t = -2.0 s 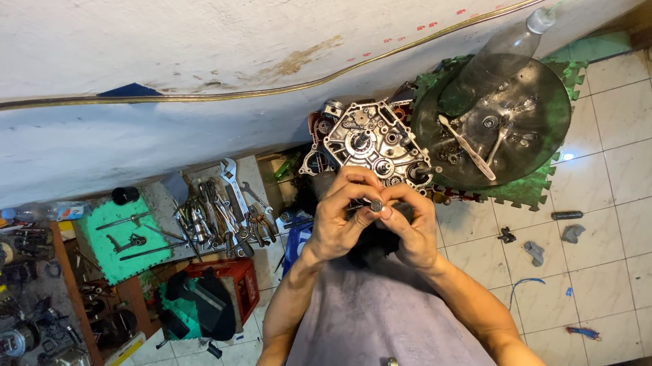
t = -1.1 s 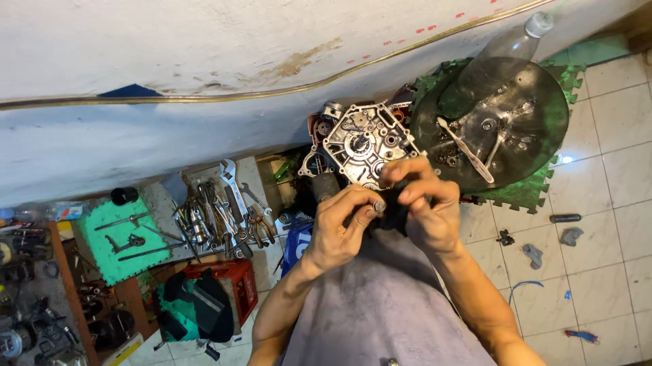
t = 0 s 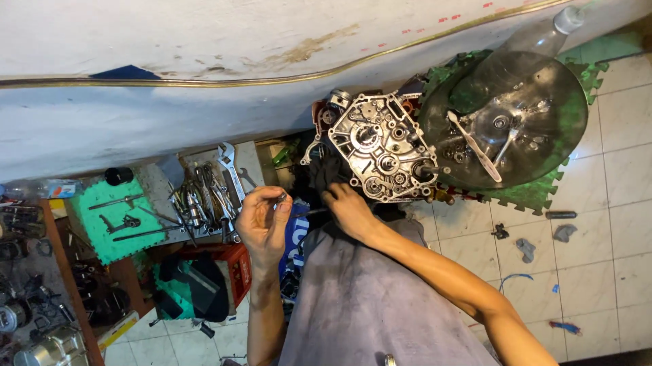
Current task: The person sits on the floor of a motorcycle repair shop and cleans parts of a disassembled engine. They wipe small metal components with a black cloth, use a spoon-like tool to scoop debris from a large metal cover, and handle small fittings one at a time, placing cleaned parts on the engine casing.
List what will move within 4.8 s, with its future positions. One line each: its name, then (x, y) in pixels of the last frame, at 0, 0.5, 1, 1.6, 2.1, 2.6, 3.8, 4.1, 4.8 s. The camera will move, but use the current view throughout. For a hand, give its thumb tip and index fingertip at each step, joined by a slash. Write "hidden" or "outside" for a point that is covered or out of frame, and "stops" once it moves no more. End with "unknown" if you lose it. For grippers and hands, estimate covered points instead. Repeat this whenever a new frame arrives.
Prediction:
small metal bolt: (281, 198) (369, 200) (395, 215) (391, 205) (400, 212) (455, 183) hidden hidden hidden
left hand: (287, 204)/(278, 193) (364, 201)/(356, 181) (392, 221)/(391, 203) (387, 208)/(384, 201) (396, 215)/(393, 206) (377, 195)/(378, 191) (379, 201)/(376, 197) (395, 196)/(391, 192) (411, 214)/(413, 209)
right hand: (333, 210)/(320, 191) (372, 205)/(370, 192) (396, 219)/(396, 210) (418, 203)/(416, 194) (404, 217)/(404, 207) (459, 188)/(458, 179) (474, 159)/(473, 152) (481, 148)/(483, 146) (493, 151)/(501, 148)

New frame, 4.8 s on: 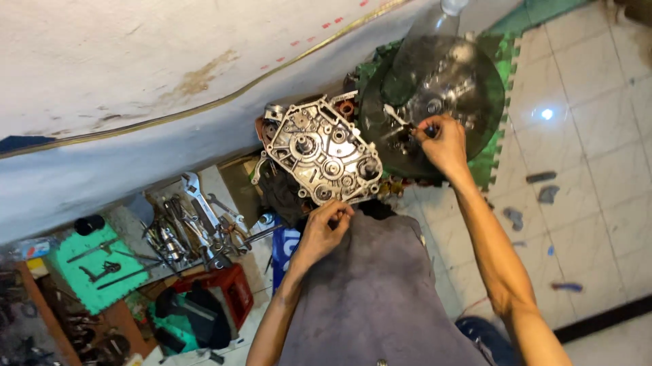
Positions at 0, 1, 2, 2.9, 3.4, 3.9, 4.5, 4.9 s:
star-shaped metal cam plate: (416, 129) (429, 186) (365, 229) (327, 235) (344, 233) (346, 230) (356, 225) (361, 226)
left hand: (349, 214)/(349, 209) (427, 187)/(424, 183) (366, 233)/(361, 238) (323, 234)/(318, 239) (342, 232)/(341, 234) (343, 232)/(340, 235) (355, 227)/(352, 229) (360, 225)/(357, 229)
right hand: (421, 133)/(428, 128) (449, 153)/(438, 139) (375, 212)/(377, 204) (332, 203)/(312, 193) (332, 199)/(320, 192) (331, 210)/(308, 197) (339, 204)/(315, 190) (326, 207)/(319, 191)

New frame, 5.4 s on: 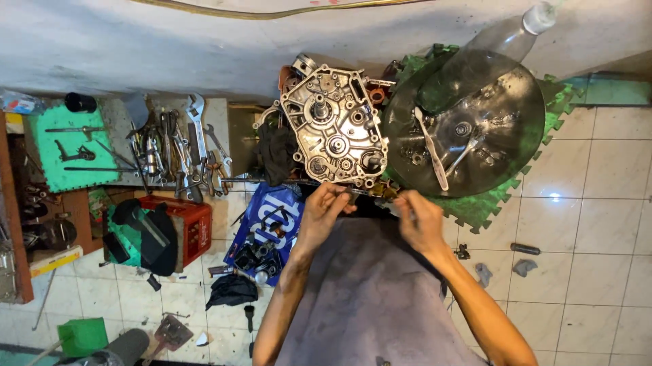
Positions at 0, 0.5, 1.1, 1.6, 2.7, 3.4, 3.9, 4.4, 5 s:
black cloth: (275, 150) (275, 150) (267, 143) (319, 218) (432, 204) (422, 194) (406, 214) (397, 218) (429, 199)
star-shaped metal cam plate: (347, 198) (411, 188) (413, 183) (424, 183) hidden hidden (461, 200) (432, 201) (430, 209)
left hand: (346, 194)/(347, 190) (403, 185)/(408, 189) (281, 163)/(264, 153) (309, 224)/(310, 206) (441, 200)/(438, 196) (435, 189)/(419, 198) (425, 229)/(440, 191) (430, 217)/(432, 184) (436, 225)/(442, 193)
right hand: (401, 199)/(404, 202) (423, 192)/(416, 191) (427, 182)/(421, 182) (440, 186)/(436, 185) (451, 209)/(450, 202) (442, 204)/(438, 202) (484, 203)/(477, 206) (436, 231)/(449, 207) (445, 225)/(461, 206)

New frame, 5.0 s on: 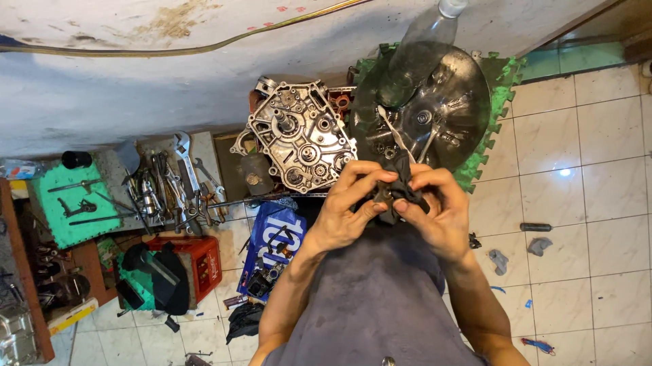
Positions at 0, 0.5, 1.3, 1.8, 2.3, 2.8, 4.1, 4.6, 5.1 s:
black cloth: (401, 188) (409, 189) (441, 163) (412, 173) (442, 165) (390, 164) (407, 163) (415, 162) (441, 166)
star-shaped metal cam plate: (384, 192) (391, 199) (389, 178) (391, 177) (393, 187) (384, 176) (390, 169) (392, 174) (376, 170)
left hand: (390, 206)/(391, 176) (388, 202)/(395, 180) (382, 186)/(394, 163) (384, 184)/(377, 161) (391, 190)/(388, 178) (380, 182)/(379, 170) (384, 181)/(376, 160) (390, 189)/(379, 164) (361, 172)/(348, 151)
right hand: (401, 205)/(413, 185) (397, 209)/(400, 201) (464, 163)/(473, 159) (395, 187)/(402, 160) (478, 140)/(447, 155) (394, 180)/(401, 154) (394, 165)/(400, 147) (402, 153)/(415, 150) (444, 153)/(446, 146)

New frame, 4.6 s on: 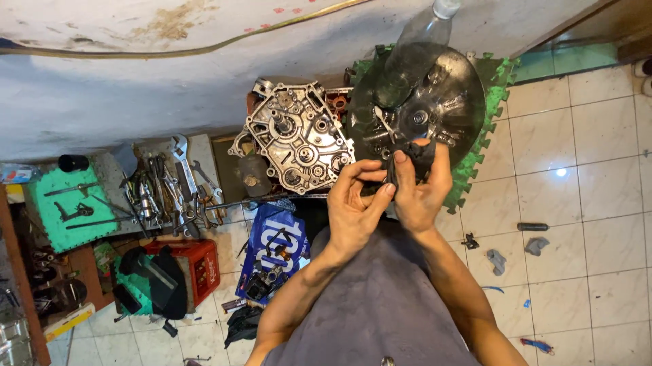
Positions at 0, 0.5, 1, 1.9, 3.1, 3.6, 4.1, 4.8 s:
black cloth: (413, 161) (438, 165) (410, 193) (388, 203) (391, 197) (394, 187) (384, 195) (387, 192)
star-shaped metal cam plate: (390, 173) (374, 169) (376, 173) (363, 187) (367, 181) (373, 192) (357, 187) (361, 185)
left hand: (388, 188)/(377, 163) (359, 172)/(346, 151) (359, 175)/(364, 162) (344, 186)/(350, 178) (355, 190)/(353, 181) (368, 196)/(369, 179) (355, 194)/(353, 176) (366, 199)/(347, 180)
right hand: (400, 152)/(413, 149) (441, 152)/(444, 145) (392, 177)/(400, 170) (362, 199)/(384, 180) (378, 186)/(383, 177) (377, 185)/(378, 182) (367, 189)/(368, 187) (373, 185)/(372, 188)

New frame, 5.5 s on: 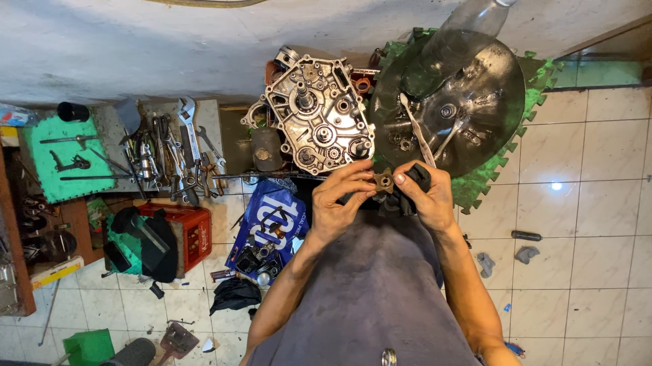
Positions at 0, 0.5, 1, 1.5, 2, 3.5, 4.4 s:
black cloth: (409, 188) (405, 192) (382, 196) (368, 198) (378, 193) (364, 189) (349, 188)
star-shaped metal cam plate: (384, 182) (379, 186) (358, 196) (349, 192) (359, 186) (306, 162) (304, 159)
left hand: (373, 191)/(373, 184) (368, 194)/(368, 186) (361, 208)/(357, 185) (352, 200)/(341, 189) (359, 200)/(350, 180) (310, 176)/(296, 164) (310, 171)/(297, 155)
right hand: (398, 177)/(395, 180) (390, 184)/(391, 186) (367, 194)/(369, 197) (355, 190)/(354, 189) (365, 187)/(365, 187) (351, 189)/(353, 189) (342, 186)/(343, 182)

